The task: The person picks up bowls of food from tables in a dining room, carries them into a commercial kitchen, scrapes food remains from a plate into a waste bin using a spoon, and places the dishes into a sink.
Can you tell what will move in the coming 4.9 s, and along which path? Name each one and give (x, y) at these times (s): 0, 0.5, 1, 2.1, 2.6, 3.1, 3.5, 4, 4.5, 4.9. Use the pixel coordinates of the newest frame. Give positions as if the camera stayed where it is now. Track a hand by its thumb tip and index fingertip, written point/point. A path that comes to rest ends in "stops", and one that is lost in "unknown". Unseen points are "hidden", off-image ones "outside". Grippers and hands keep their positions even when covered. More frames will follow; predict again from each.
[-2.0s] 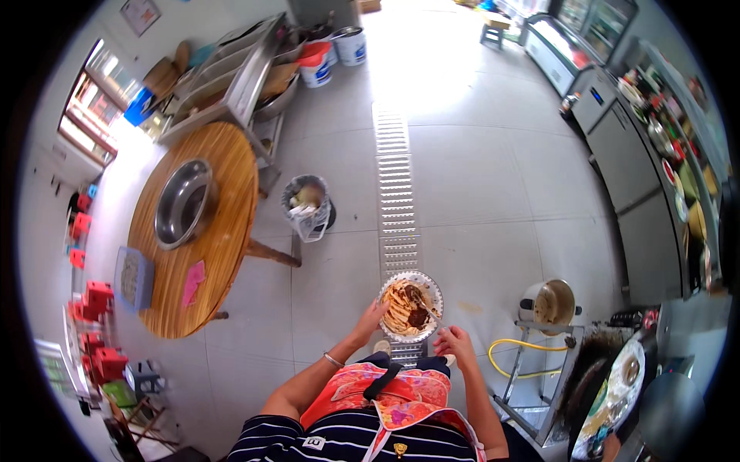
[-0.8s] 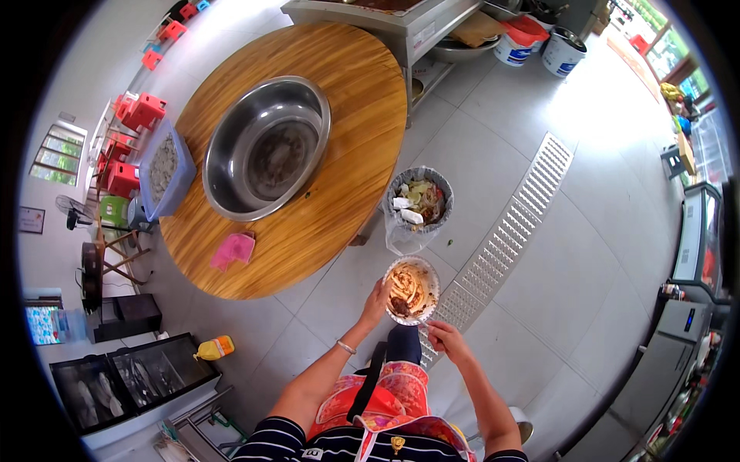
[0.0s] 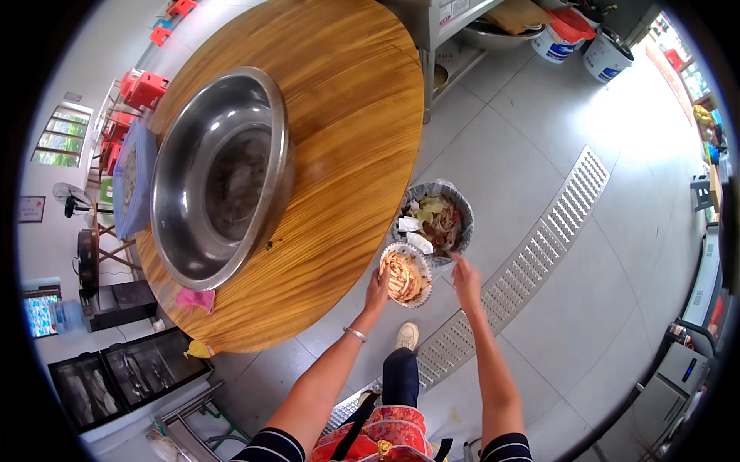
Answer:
white patterned bowl: (406, 275) (415, 274) (404, 265) (435, 423) outside outside outside outside outside outside
metal spoon: (447, 252) (427, 302) (463, 245) (433, 452) outside outside outside outside outside outside
left hand: (387, 267)/(386, 268) (400, 265)/(397, 261) (388, 260)/(380, 259) (420, 419)/(428, 410) outside outside outside outside outside outside
right hand: (457, 272)/(453, 258) (447, 316)/(440, 309) (458, 269)/(459, 256) (424, 461)/(423, 455) outside outside outside outside outside outside

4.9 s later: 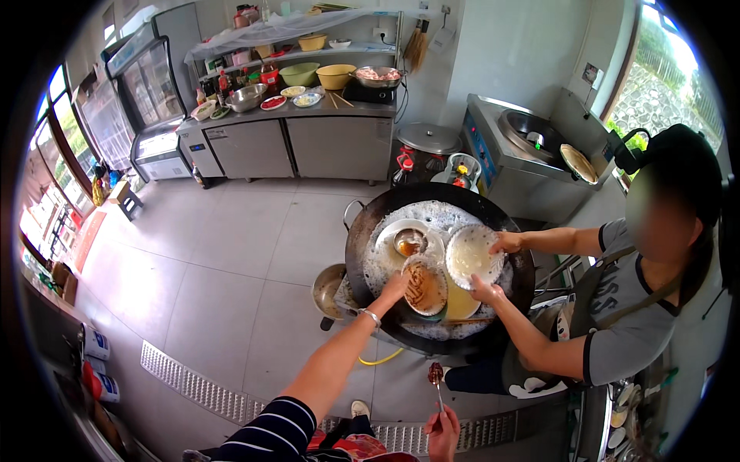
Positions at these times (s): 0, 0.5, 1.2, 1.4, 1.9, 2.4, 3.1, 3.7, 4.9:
white patterned bowl: (424, 285) (412, 292) (463, 448) outside outside outside outside (609, 453) (624, 427)
metal spoon: (438, 388) (461, 367) outside outside outside outside hidden hidden (622, 449)
left hand: (410, 271)/(408, 275) (386, 285)/(393, 287) (448, 437)/(452, 433) outside/(479, 461) outside outside (602, 454)/(594, 458) (616, 436)/(609, 437) (626, 419)/(630, 409)
right hand: (445, 413)/(441, 406) (468, 396)/(464, 386) outside outside outside outside outside outside (618, 461)/(621, 456)

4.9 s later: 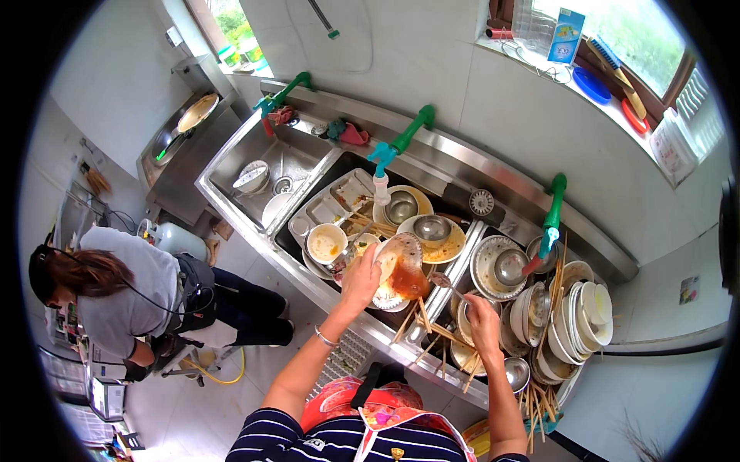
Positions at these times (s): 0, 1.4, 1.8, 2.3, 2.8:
white patterned bowl: (397, 271) (375, 284) (295, 382) (196, 424) (142, 373)
metal spoon: (453, 289) (396, 291) (311, 388) (209, 422) (146, 380)
left hand: (378, 265)/(373, 246) (349, 292)/(353, 281) (283, 389)/(294, 383) (193, 438)/(197, 429) (131, 375)/(142, 375)
right hand: (474, 307)/(468, 297) (422, 307)/(417, 303) (325, 386)/(322, 382) (221, 418)/(214, 416) (151, 379)/(146, 375)

